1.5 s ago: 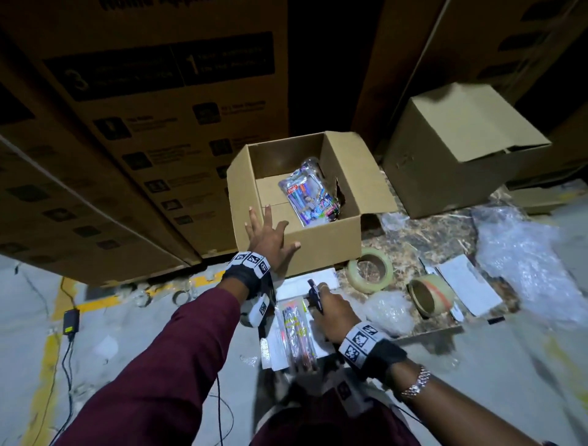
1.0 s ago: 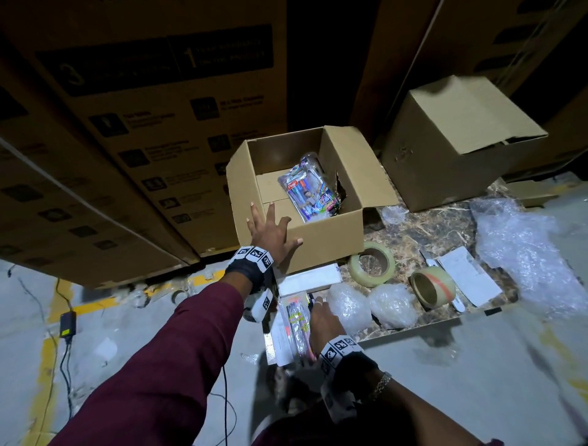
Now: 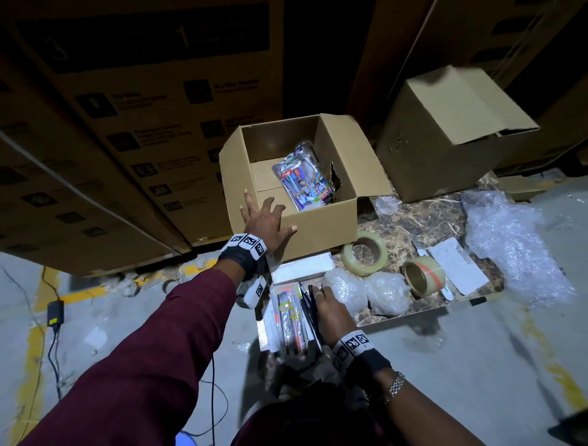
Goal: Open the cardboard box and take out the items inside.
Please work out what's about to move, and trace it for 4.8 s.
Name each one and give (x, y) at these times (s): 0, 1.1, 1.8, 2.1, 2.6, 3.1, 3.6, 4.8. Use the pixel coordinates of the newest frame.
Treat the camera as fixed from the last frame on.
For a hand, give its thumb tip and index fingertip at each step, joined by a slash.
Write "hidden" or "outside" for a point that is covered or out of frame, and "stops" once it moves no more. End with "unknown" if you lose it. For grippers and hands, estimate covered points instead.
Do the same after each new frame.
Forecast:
colourful packet of pens: (302, 181) (302, 181) (302, 181) (302, 181) (302, 181) (302, 181) (292, 173) (329, 145)
right hand: (330, 314)/(317, 294) (330, 368)/(329, 350) (321, 335)/(323, 321) (311, 313)/(318, 286) (308, 297)/(317, 300) (324, 170)/(326, 165) (299, 175)/(303, 160) (344, 145)/(343, 139)

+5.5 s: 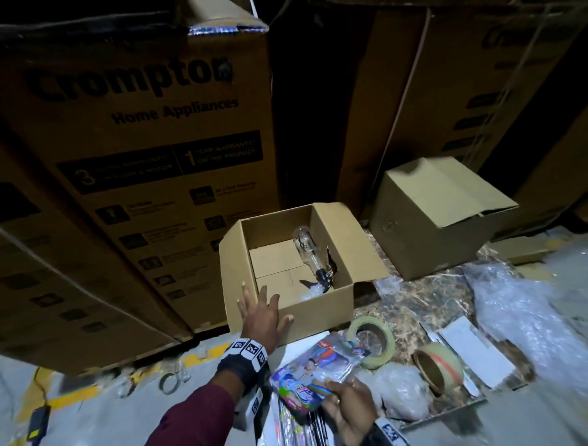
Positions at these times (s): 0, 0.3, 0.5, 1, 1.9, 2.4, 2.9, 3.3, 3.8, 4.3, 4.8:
small plastic-wrapped item: (313, 292) (313, 292) (313, 292) (313, 292) (313, 292) (313, 292) (302, 295) (300, 278) (364, 292) (378, 329) (374, 338)
right hand: (322, 388)/(327, 378) (306, 377)/(311, 374) (301, 385)/(303, 381) (314, 407)/(322, 378) (298, 250)/(291, 239) unknown

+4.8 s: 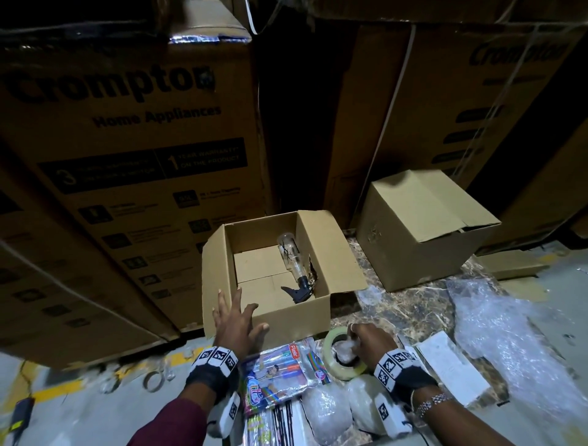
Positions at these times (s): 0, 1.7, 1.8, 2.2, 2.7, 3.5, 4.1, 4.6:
clear spray bottle with black trigger: (294, 265) (285, 246) (285, 246) (273, 274) (292, 278) (383, 296) (380, 317) (383, 318)
right hand: (359, 346)/(353, 340) (283, 283)/(281, 272) (278, 281)/(279, 273) (264, 245)/(273, 253) (286, 258)/(285, 257) (418, 258)/(409, 261) (403, 299)/(396, 302) (392, 301)/(401, 295)

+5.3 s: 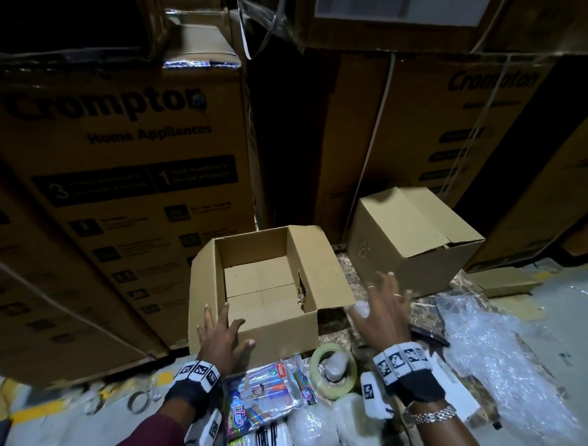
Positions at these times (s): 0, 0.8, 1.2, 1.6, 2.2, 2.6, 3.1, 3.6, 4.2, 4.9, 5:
clear spray bottle with black trigger: (418, 333) (403, 354) (410, 360) (412, 312) (404, 291) (383, 307) (364, 321) (372, 326) stops
right hand: (348, 305)/(364, 279) (400, 367)/(403, 353) (412, 371)/(412, 363) (404, 322)/(409, 304) (427, 313)/(423, 317) (373, 336)/(380, 322) (363, 350)/(362, 336) (354, 356)/(368, 338) (361, 335)/(394, 319) (358, 351)/(374, 341) (355, 359)/(367, 352)

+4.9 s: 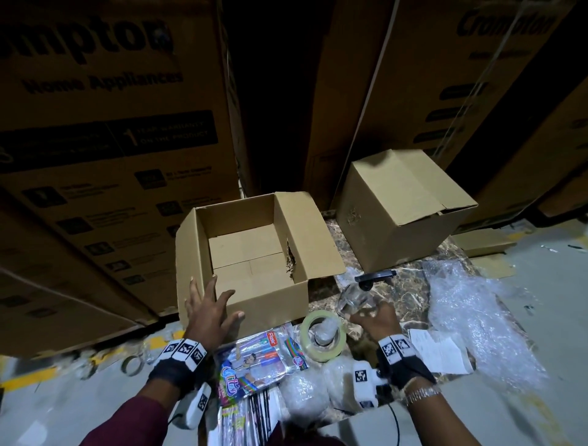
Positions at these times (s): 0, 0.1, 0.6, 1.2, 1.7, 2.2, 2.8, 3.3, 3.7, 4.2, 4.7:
cardboard box with torn side: (249, 258) (249, 258) (249, 258) (251, 259) (251, 258) (251, 265) (250, 261) (250, 261) (249, 264) (247, 269) (245, 270)
left hand: (241, 313)/(235, 293) (241, 313)/(235, 293) (241, 313)/(235, 291) (241, 308)/(238, 310) (237, 312)/(230, 283) (211, 336)/(218, 300) (191, 280)/(194, 262) (207, 200)/(193, 213) (205, 209)/(198, 220) (196, 216)/(192, 216) (184, 225)/(187, 215)
right hand: (348, 319)/(364, 308) (346, 326)/(357, 319) (274, 299)/(275, 265) (281, 298)/(273, 294) (275, 294)/(269, 289) (294, 306)/(309, 300) (278, 288)/(276, 267) (279, 301)/(282, 278) (279, 302)/(279, 282) (285, 303)/(289, 278) (290, 308)/(291, 283)

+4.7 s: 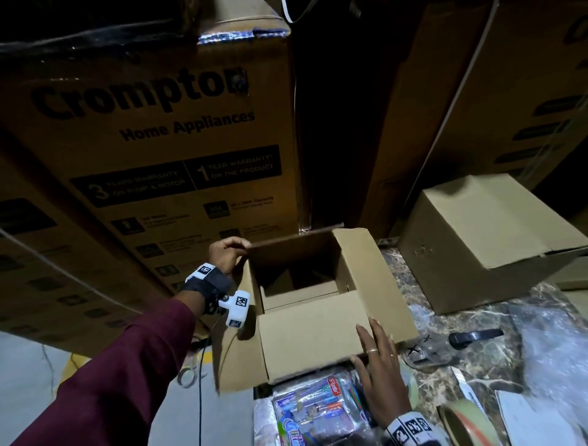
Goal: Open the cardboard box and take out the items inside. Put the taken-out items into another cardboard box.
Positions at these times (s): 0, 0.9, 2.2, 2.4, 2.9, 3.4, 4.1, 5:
clear spray bottle with black trigger: (441, 348) (441, 348) (441, 348) (441, 348) (441, 348) (489, 383) (467, 350) (442, 351)
cardboard box with torn side: (305, 306) (307, 299) (293, 277) (293, 277) (297, 276) (292, 281) stops
left hand: (246, 256)/(249, 247) (278, 324)/(270, 271) (273, 334)/(287, 302) (270, 334)/(285, 301) (307, 356)/(316, 315) (359, 385)/(368, 348) (355, 408)/(358, 363) (351, 418)/(355, 372)
right hand: (355, 355)/(357, 326) (385, 300)/(403, 277) (332, 322)/(322, 291) (333, 319)/(323, 289) (385, 346)/(381, 317) (485, 396)/(475, 365) (431, 366)/(435, 356) (438, 396)/(434, 387)

